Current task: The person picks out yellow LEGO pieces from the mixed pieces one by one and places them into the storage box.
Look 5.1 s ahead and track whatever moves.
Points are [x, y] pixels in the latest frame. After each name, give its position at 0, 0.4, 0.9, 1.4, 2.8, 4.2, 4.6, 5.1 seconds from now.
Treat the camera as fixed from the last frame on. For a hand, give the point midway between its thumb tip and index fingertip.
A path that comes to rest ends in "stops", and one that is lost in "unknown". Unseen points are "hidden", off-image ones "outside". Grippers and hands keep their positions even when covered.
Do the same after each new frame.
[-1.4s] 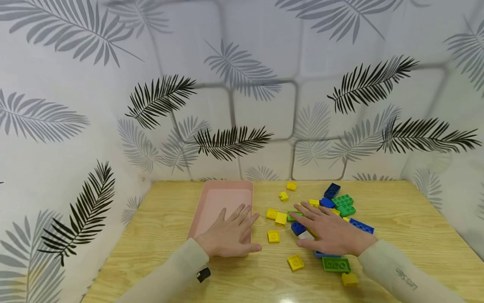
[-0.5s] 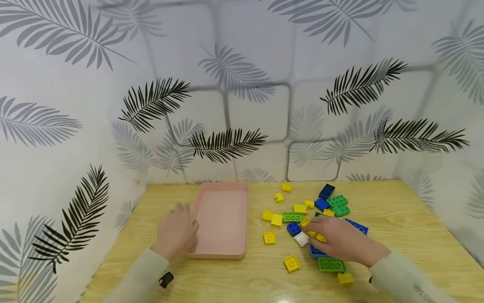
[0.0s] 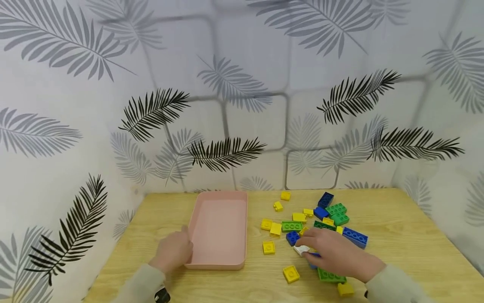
yellow square brick: [291, 274] [291, 274] [289, 275] [287, 273] [236, 218] [237, 227] stops
yellow square brick: [268, 247] [268, 247] [268, 247] [268, 247] [268, 247] [268, 247] [269, 246] [262, 238]
right hand: [294, 244] [286, 265] [281, 271] [280, 265] [235, 218] [259, 240] [263, 246] [257, 236]

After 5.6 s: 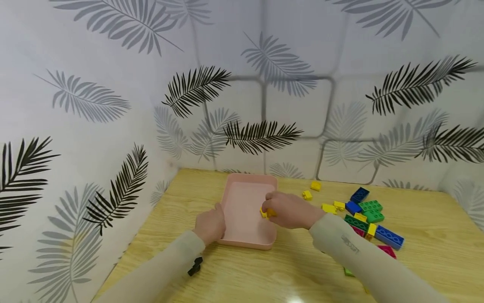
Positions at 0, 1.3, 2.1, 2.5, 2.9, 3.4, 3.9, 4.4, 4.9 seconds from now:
yellow square brick: [270, 214] [250, 220] stops
yellow square brick: [304, 216] [304, 216] [304, 216] [301, 217] [299, 218] [281, 209] [263, 200] [253, 201] [252, 204]
right hand: [266, 212] [248, 212] [284, 206] [299, 214] [299, 214] [291, 207] [264, 198] [254, 198] [254, 200]

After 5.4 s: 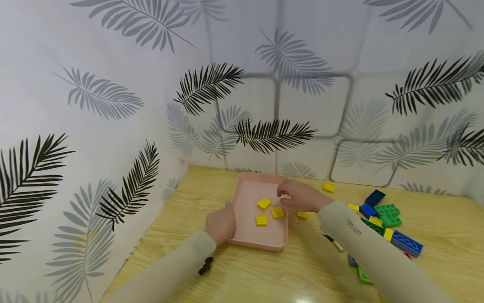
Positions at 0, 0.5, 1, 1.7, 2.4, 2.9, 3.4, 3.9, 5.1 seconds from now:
yellow square brick: [302, 215] [302, 215] [304, 212] [301, 207] [274, 220] [271, 225] stops
right hand: [277, 197] [295, 207] [298, 210] [294, 207] [271, 220] [269, 224] [276, 220] [306, 218] [368, 269]

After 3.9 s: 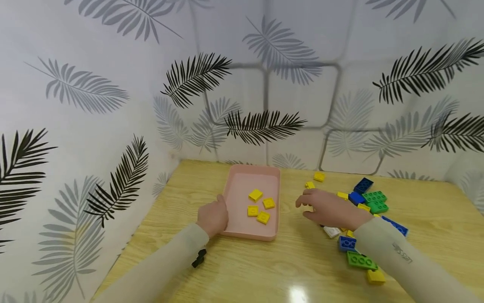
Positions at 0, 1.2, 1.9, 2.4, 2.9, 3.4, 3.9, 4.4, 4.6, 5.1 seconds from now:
yellow square brick: [376, 275] [376, 275] [375, 276] [373, 277] [352, 256] [291, 221] [265, 221] [263, 225] [264, 227] [266, 230]
right hand: [296, 208] [354, 254] [358, 272] [356, 272] [338, 253] [284, 220] [261, 220] [258, 226] [261, 224] [287, 220]

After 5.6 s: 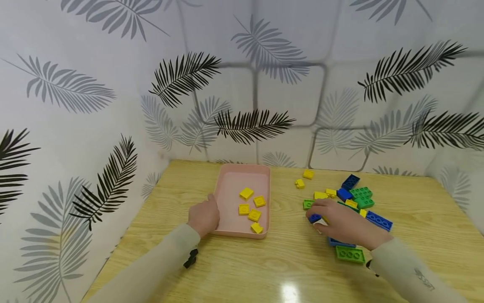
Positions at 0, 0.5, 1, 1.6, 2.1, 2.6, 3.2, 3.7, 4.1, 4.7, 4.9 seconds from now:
yellow square brick: [363, 214] [363, 214] [363, 214] [360, 215] [320, 203] [272, 204] [243, 213] [237, 222] stops
right hand: [306, 217] [333, 215] [346, 215] [344, 214] [311, 203] [267, 203] [240, 212] [233, 220] [239, 219] [274, 213] [287, 213]

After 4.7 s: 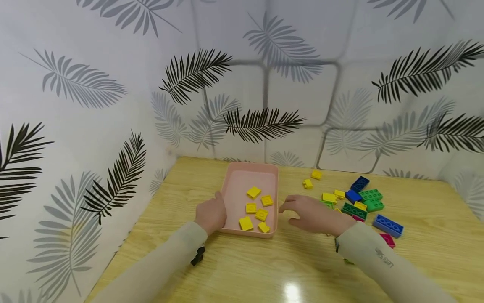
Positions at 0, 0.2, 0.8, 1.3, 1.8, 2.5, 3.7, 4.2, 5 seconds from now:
yellow rectangular brick: [339, 219] [339, 219] [339, 219] [339, 220] [337, 219] [312, 207] [239, 199] [237, 205] [237, 205]
right hand: [282, 213] [295, 214] [322, 216] [326, 218] [326, 212] [303, 205] [237, 198] [236, 202] [264, 204]

